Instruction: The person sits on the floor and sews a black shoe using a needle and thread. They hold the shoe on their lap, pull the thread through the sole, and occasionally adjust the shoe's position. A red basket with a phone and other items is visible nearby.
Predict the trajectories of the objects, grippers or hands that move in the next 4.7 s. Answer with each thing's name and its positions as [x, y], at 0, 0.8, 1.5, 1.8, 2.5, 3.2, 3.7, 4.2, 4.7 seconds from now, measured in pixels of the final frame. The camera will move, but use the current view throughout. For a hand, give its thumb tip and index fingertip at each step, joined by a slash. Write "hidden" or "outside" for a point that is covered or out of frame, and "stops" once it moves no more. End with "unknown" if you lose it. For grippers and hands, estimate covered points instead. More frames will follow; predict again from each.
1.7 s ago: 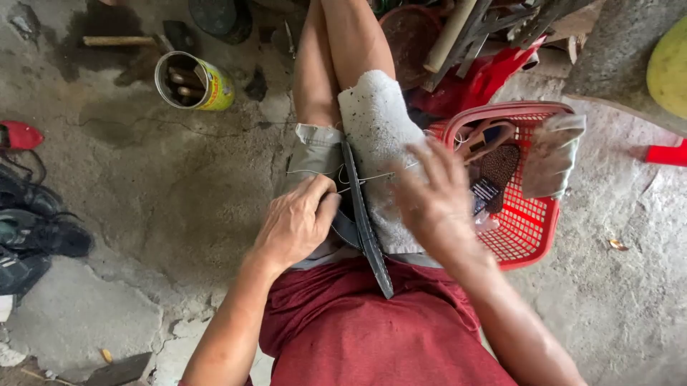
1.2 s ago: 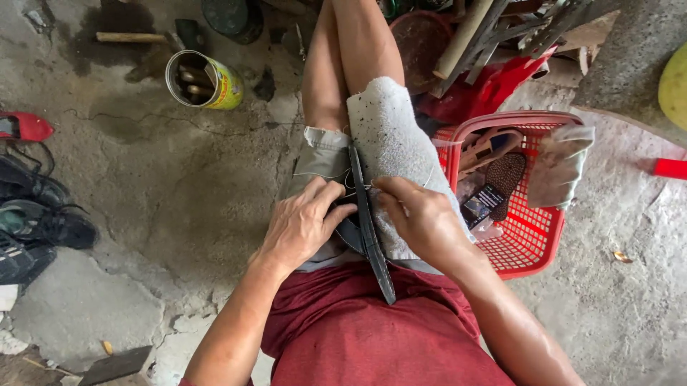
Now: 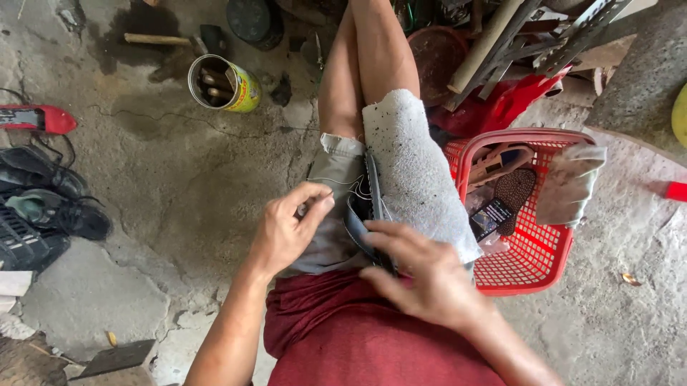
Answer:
black sandal with white stitching: [376, 218] [377, 217] [377, 213] [373, 184] [380, 214] [376, 227] [374, 227] [376, 226] [402, 236]
sewing awl: [305, 206] [358, 199] [358, 194] [357, 208] [342, 212] [357, 197] [364, 203] [367, 207] [357, 201]
white thread: [349, 188] [370, 198] [372, 196] [372, 197] [373, 202] [371, 192] [380, 199] [386, 205] hidden
left hand: [330, 206]/[330, 195] [363, 192]/[366, 201] [357, 193]/[348, 201] [388, 213]/[385, 206] [365, 216]/[360, 224] [359, 203]/[355, 184] [358, 209]/[357, 206] [354, 208]/[359, 212] [369, 203]/[371, 202]
right hand: [368, 275]/[366, 235] [394, 255]/[370, 240] [390, 253]/[369, 232] [389, 251]/[368, 230] [380, 258]/[370, 230] [482, 231]/[477, 264] [373, 264]/[388, 210] [383, 278]/[391, 228] [441, 274]/[433, 259]

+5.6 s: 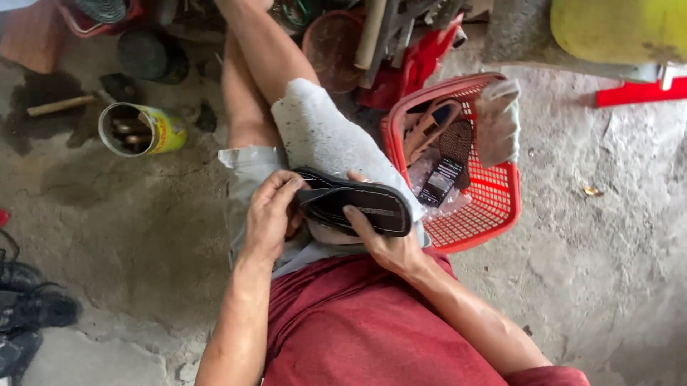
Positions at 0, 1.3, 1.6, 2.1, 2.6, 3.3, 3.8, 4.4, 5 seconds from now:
black sandal with white stitching: [350, 204] [391, 202] [390, 205] [389, 204] [378, 216] [333, 238] [313, 222] [284, 225] [283, 218]
sewing awl: hidden [335, 219] [337, 206] [339, 203] [328, 209] hidden hidden hidden hidden
white thread: hidden [301, 170] [301, 170] [301, 170] [301, 170] [348, 213] [322, 206] [309, 183] [309, 183]
left hand: [295, 182]/[303, 186] [323, 245]/[332, 218] [335, 230]/[346, 206] [336, 235]/[340, 203] [320, 227]/[333, 205] [289, 229]/[297, 229] [278, 204]/[299, 198] [284, 194]/[282, 182] [284, 180]/[280, 180]
right hand: [347, 212]/[349, 185] [396, 212]/[393, 206] [387, 215]/[393, 204] [384, 215]/[390, 205] [369, 229]/[365, 205] [343, 260]/[341, 211] [327, 264]/[324, 201] [447, 196]/[452, 174] [441, 198]/[457, 168]

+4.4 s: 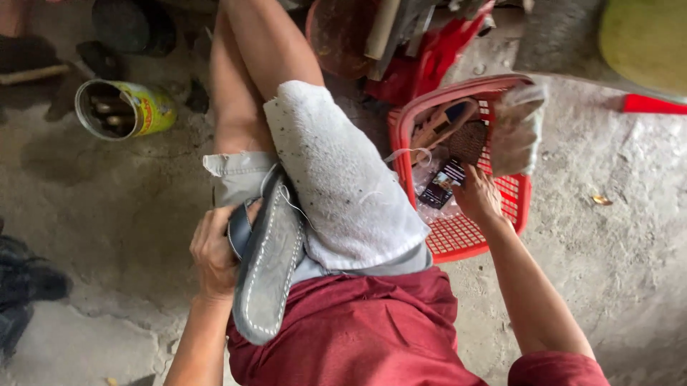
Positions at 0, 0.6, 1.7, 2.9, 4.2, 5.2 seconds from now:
black sandal with white stitching: [266, 255] [266, 242] [276, 245] [270, 253] [268, 250] [288, 248]
white thread: [298, 210] [298, 210] [298, 210] [298, 210] [362, 185] [367, 192]
left hand: [266, 218]/[265, 201] [268, 194]/[263, 193] [261, 219]/[254, 214] [265, 205]/[243, 187] [256, 219]/[247, 198] [270, 216]/[260, 195]
right hand: [454, 188]/[462, 165] [447, 188]/[468, 157] [455, 182]/[462, 165] [468, 174]/[470, 157] [292, 205]/[274, 173] [304, 213]/[291, 203]

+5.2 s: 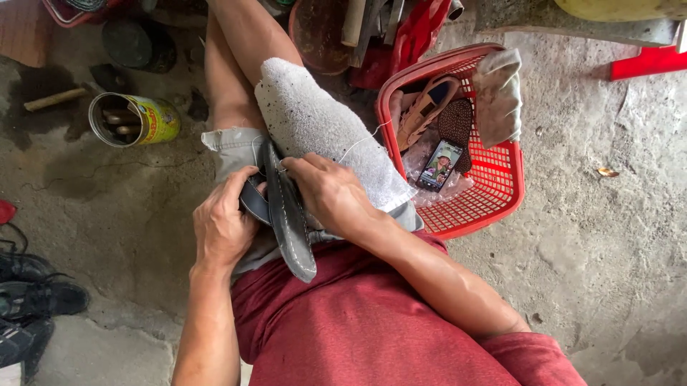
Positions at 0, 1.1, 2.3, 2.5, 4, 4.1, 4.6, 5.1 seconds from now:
black sandal with white stitching: [283, 212] [275, 204] [317, 187] [323, 182] [281, 197] [281, 197] [287, 191] [301, 194]
sewing awl: hidden hidden [271, 218] [265, 218] [249, 212] [250, 213] [260, 207] [260, 197]
white thread: [349, 150] [283, 165] [286, 193] [287, 188] [367, 203] [362, 205] [359, 191] [363, 194]
left hand: [267, 187]/[257, 169] [251, 190]/[242, 151] [303, 208]/[286, 209] [281, 210]/[280, 211] [262, 200]/[270, 217] [260, 201]/[268, 217] [265, 201]/[272, 201] [268, 188]/[258, 213]
right hand: [293, 171]/[282, 166] [303, 169]/[288, 167] [336, 219]/[334, 184] [339, 215]/[337, 186] [328, 264]/[320, 281] [300, 286]/[297, 256] [305, 239]/[293, 184] [314, 232]/[306, 183]

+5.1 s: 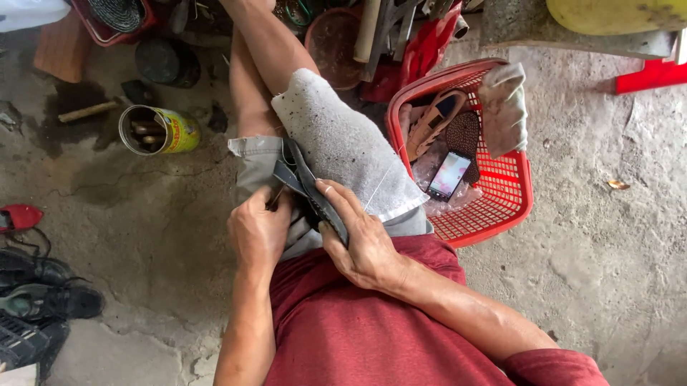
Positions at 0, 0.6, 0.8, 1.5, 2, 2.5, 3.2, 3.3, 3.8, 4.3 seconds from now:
black sandal with white stitching: [312, 193] [311, 195] [312, 193] [308, 196] [309, 194] [318, 191] [328, 189] stops
sewing awl: [275, 199] [274, 202] [273, 205] [277, 203] [277, 202] [283, 196] [293, 192] [294, 190] [285, 193] [284, 186]
white thread: [371, 195] [371, 197] [371, 199] [370, 200] [370, 198] [374, 194] [361, 187] [360, 186] [351, 181] [346, 185]
left hand: [283, 191]/[273, 215] [287, 196]/[277, 214] [292, 194]/[286, 215] [294, 193]/[287, 204] [300, 203]/[290, 202] [281, 193]/[285, 192] [302, 187]/[300, 184] [303, 187]/[302, 182] [303, 183]/[303, 195] [295, 190]/[283, 193]
right hand: [324, 229]/[317, 183] [321, 230]/[315, 187] [320, 230]/[315, 185] [320, 232]/[313, 191] [320, 229]/[314, 189] [328, 220]/[324, 178] [351, 209]/[343, 173] [351, 209]/[342, 173] [346, 212]/[342, 172] [339, 221]/[338, 177]

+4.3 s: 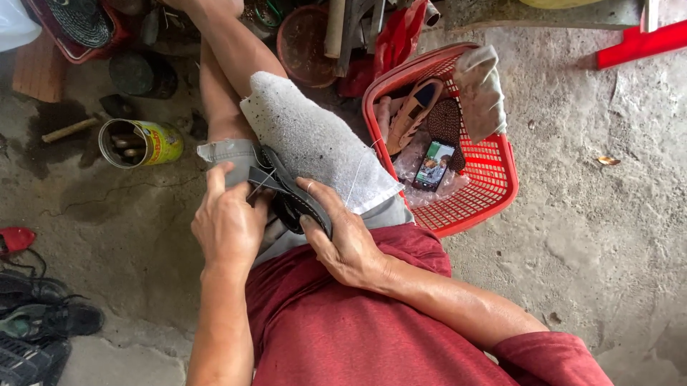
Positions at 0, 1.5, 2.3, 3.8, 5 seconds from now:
black sandal with white stitching: [291, 193] [283, 197] [287, 193] [279, 204] [271, 214]
sewing awl: [255, 192] [240, 205] [259, 185] [237, 225] [229, 228]
white thread: [310, 186] [297, 193] [301, 184] [304, 216] [317, 242]
left hand: [267, 195]/[256, 199] [276, 204]/[264, 214] [262, 172]/[266, 152] [254, 224]/[233, 187] [221, 204]/[227, 216]
right hand: [306, 222]/[302, 179] [293, 230]/[286, 186] [297, 223]/[294, 181] [290, 254]/[300, 218] [310, 273]/[319, 254]

